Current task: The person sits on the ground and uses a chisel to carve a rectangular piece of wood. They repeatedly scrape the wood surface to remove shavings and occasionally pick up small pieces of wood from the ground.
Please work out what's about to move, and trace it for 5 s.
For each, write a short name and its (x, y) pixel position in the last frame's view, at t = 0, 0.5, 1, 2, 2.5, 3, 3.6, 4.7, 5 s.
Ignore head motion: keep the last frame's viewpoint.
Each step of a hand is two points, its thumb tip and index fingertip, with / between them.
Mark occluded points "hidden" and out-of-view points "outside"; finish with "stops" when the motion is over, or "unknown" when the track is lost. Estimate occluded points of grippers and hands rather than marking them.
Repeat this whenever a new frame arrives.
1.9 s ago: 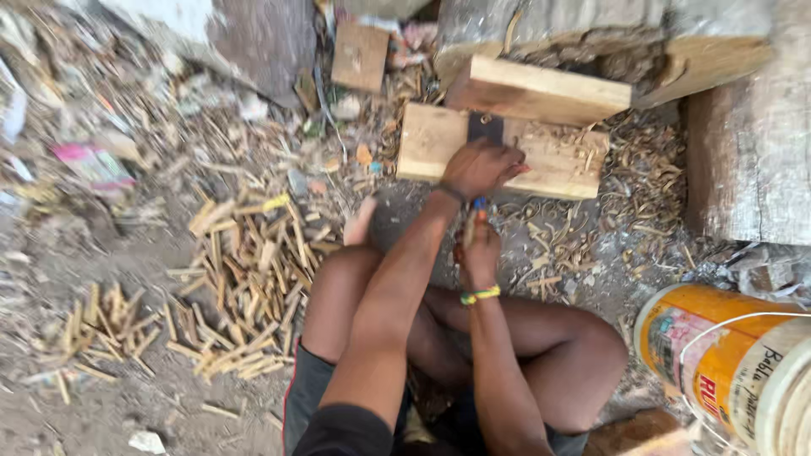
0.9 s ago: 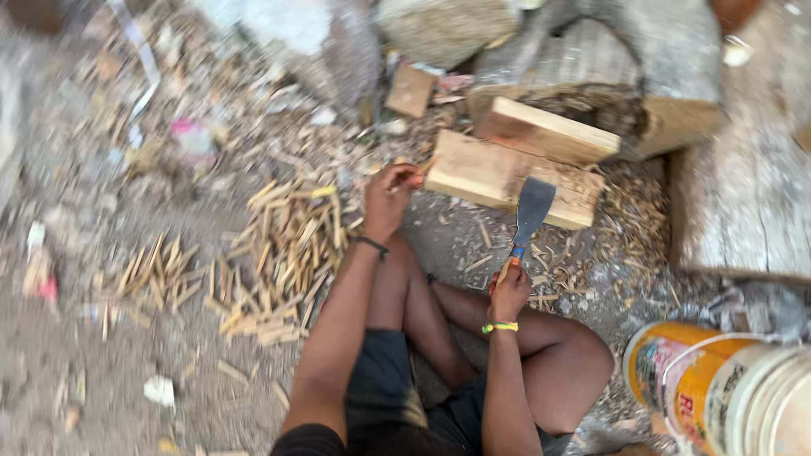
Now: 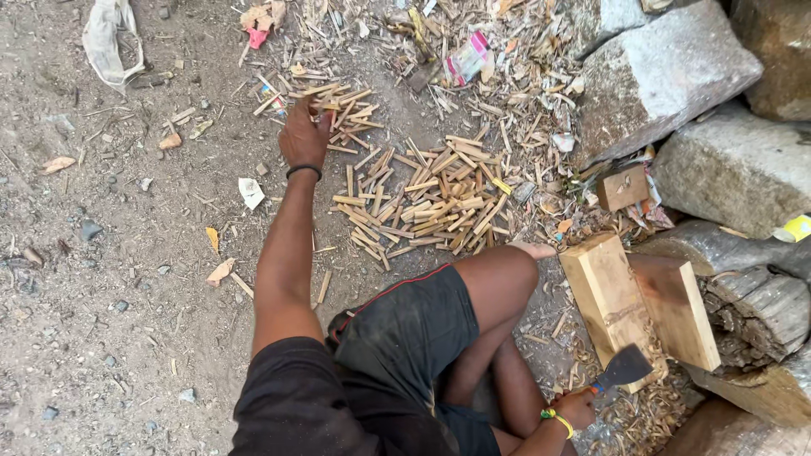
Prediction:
wide-blade chisel with wooden handle: (601, 385) (611, 355) (606, 351) (614, 354) (575, 357) (597, 368) (587, 355) (577, 338) (580, 340)
left hand: (330, 112)/(309, 97) (372, 139)/(367, 129) (416, 150)/(410, 146) (394, 173)/(376, 175) (568, 246)/(555, 235) (627, 304)/(625, 287) (634, 296)/(629, 281) (626, 295)/(619, 280) (628, 296)/(620, 280)
right hand: (603, 384)/(574, 388) (614, 355)/(587, 356) (605, 352)/(580, 353) (607, 356)/(583, 354) (562, 364)/(548, 365) (580, 377)/(564, 379) (570, 369)/(555, 371) (563, 356)/(547, 354) (567, 358)/(551, 355)

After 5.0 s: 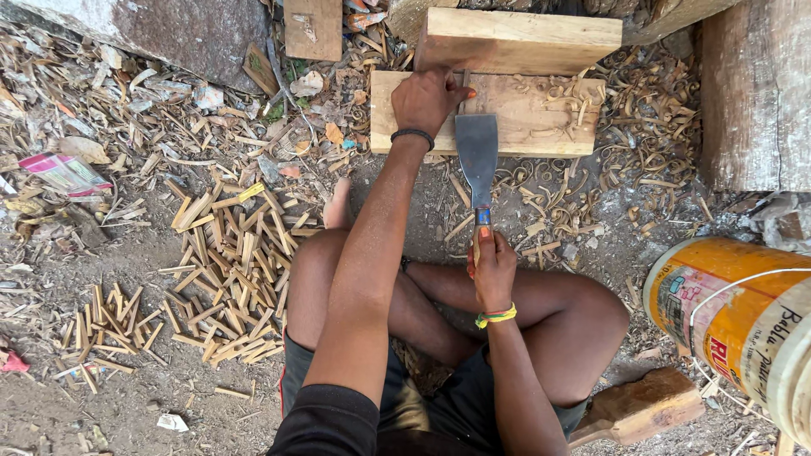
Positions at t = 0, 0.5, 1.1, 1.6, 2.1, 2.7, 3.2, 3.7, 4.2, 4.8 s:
wide-blade chisel with wooden handle: (482, 196) (477, 197) (476, 208) (475, 195) (479, 184) (489, 216) (487, 216) (487, 217) (486, 212) (484, 202)
left hand: (472, 93)/(448, 93) (471, 95)/(446, 93) (529, 206)/(526, 164) (527, 186)/(512, 166) (547, 179)/(542, 152) (537, 205)/(521, 194) (536, 201)/(524, 191) (536, 204)/(520, 193) (536, 194)/(521, 185) (533, 172)/(523, 168)
right hand: (486, 230)/(475, 244) (481, 229)/(469, 246) (481, 230)/(469, 247) (475, 214)/(462, 235) (490, 204)/(472, 216) (496, 234)/(481, 246) (493, 234)/(480, 248) (493, 236)/(480, 250) (490, 240)/(478, 248) (487, 225)/(475, 243)

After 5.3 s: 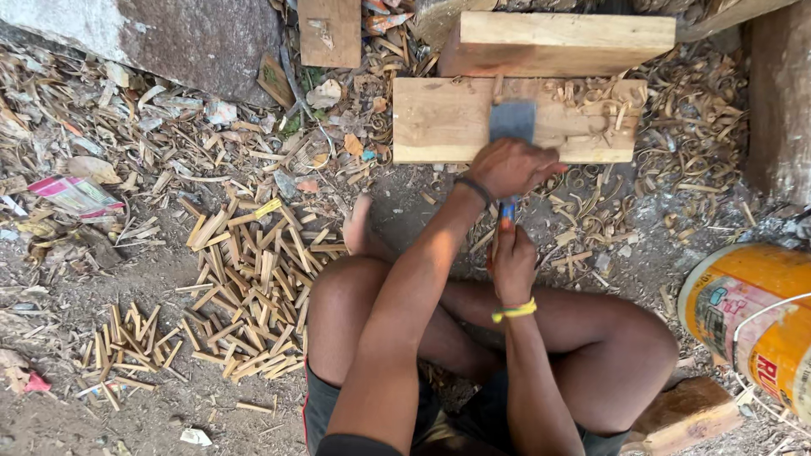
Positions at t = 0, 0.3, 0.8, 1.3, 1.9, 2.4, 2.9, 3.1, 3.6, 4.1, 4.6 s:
wide-blade chisel with wooden handle: (507, 198) (513, 194) (532, 189) (543, 209) (540, 207) (540, 205) (535, 199) (534, 192) (539, 208) (525, 214) (511, 223)
small wooden stick: (498, 94) (497, 101) (496, 113) (494, 125) (493, 111) (499, 109) (499, 102) (498, 106) (497, 118) (498, 125) (488, 111)
left hand: (562, 169)/(544, 167) (563, 153)/(559, 150) (521, 156)/(512, 137) (493, 153)/(492, 121) (494, 140)/(491, 104) (505, 156)/(493, 158) (485, 132)/(487, 115) (483, 138)/(492, 117) (492, 147)/(480, 127) (530, 160)/(506, 107) (564, 215)/(543, 206)
right hand: (508, 224)/(494, 240) (512, 213)/(495, 237) (541, 217)/(508, 227) (541, 236)/(526, 247) (539, 234)/(525, 244) (538, 233)/(524, 244) (528, 228)/(517, 241) (526, 222)/(516, 239) (533, 236)/(521, 249) (529, 245)/(514, 255) (515, 249)/(502, 261)

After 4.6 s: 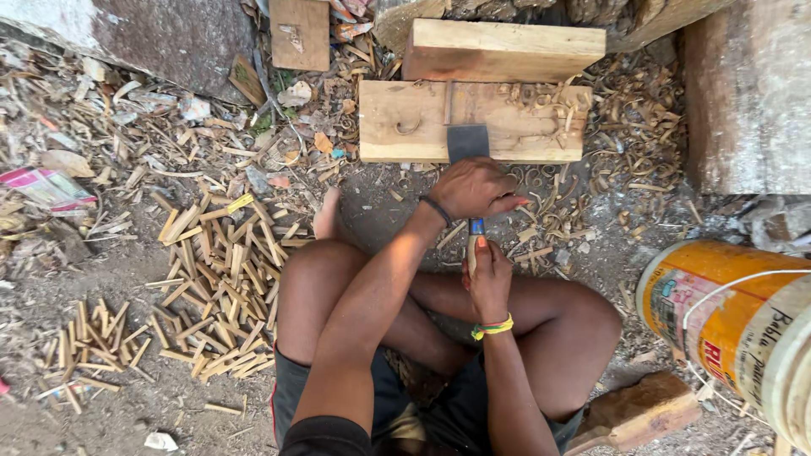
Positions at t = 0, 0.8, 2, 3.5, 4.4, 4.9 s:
wide-blade chisel with wooden handle: (475, 214) (461, 211) (484, 224) (469, 204) (495, 175) (515, 196)
left hand: (524, 203)/(505, 195) (508, 182)/(496, 177) (529, 213)/(507, 208) (515, 181)/(502, 178) (503, 173)/(503, 156) (452, 145)/(451, 122)
right hand: (482, 240)/(469, 253) (465, 237)/(454, 254) (498, 247)/(480, 262) (474, 232)/(460, 245) (503, 202)/(478, 214) (518, 229)/(501, 238)

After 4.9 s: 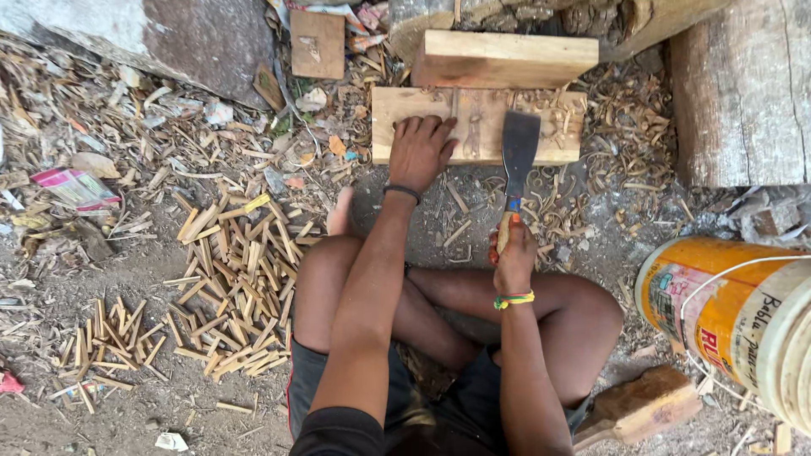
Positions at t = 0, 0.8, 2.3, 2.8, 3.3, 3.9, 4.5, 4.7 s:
wide-blade chisel with wooden handle: (514, 189) (472, 212) (468, 176) (484, 180) (513, 199) (508, 203) (484, 210) (480, 207)
left hand: (455, 141)/(453, 120) (518, 198)/(513, 170) (518, 147)/(500, 144) (497, 164)/(491, 149) (460, 145)/(451, 110) (457, 126)/(443, 107) (527, 199)/(525, 170) (524, 193)/(510, 180)
right hand: (519, 219)/(503, 229) (483, 237)/(469, 250) (472, 201)/(460, 217) (496, 202)/(477, 208) (517, 229)/(500, 240) (514, 233)/(499, 243) (493, 230)/(480, 244) (490, 228)/(476, 244)

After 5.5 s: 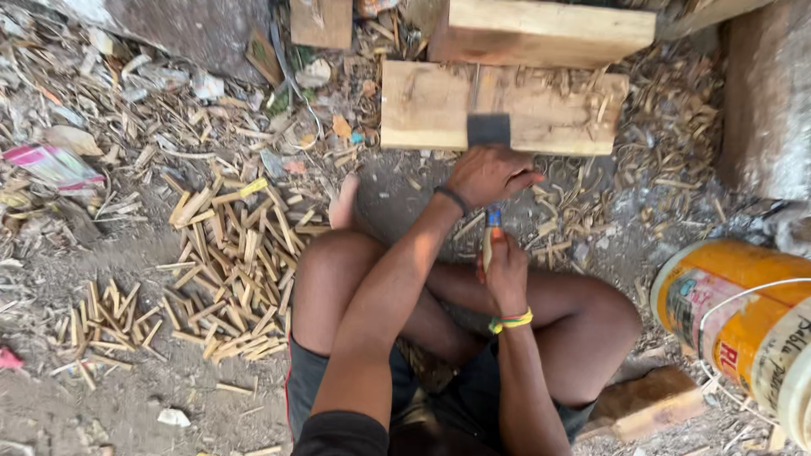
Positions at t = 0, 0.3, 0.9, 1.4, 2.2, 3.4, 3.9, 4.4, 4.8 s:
wide-blade chisel with wooden handle: (492, 205) (496, 206) (504, 203) (495, 206) (481, 200) (555, 179) (504, 173) (499, 207) (541, 183)
small wooden stick: (475, 89) (475, 89) (463, 96) (466, 91) (466, 91) hidden (479, 125) hidden hidden
left hand: (540, 182)/(522, 178) (534, 173)/(520, 166) (465, 132)/(453, 109) (537, 189)/(534, 153) (532, 171)/(515, 166) (498, 125)/(466, 84) (461, 131)/(444, 132) unknown
right hand: (499, 237)/(484, 248) (505, 236)/(490, 250) (509, 241)/(495, 250) (505, 236)/(490, 250) (487, 225)/(471, 244) (531, 213)/(520, 212) (489, 204)/(483, 209) (484, 231)/(481, 232) (504, 216)/(514, 210)

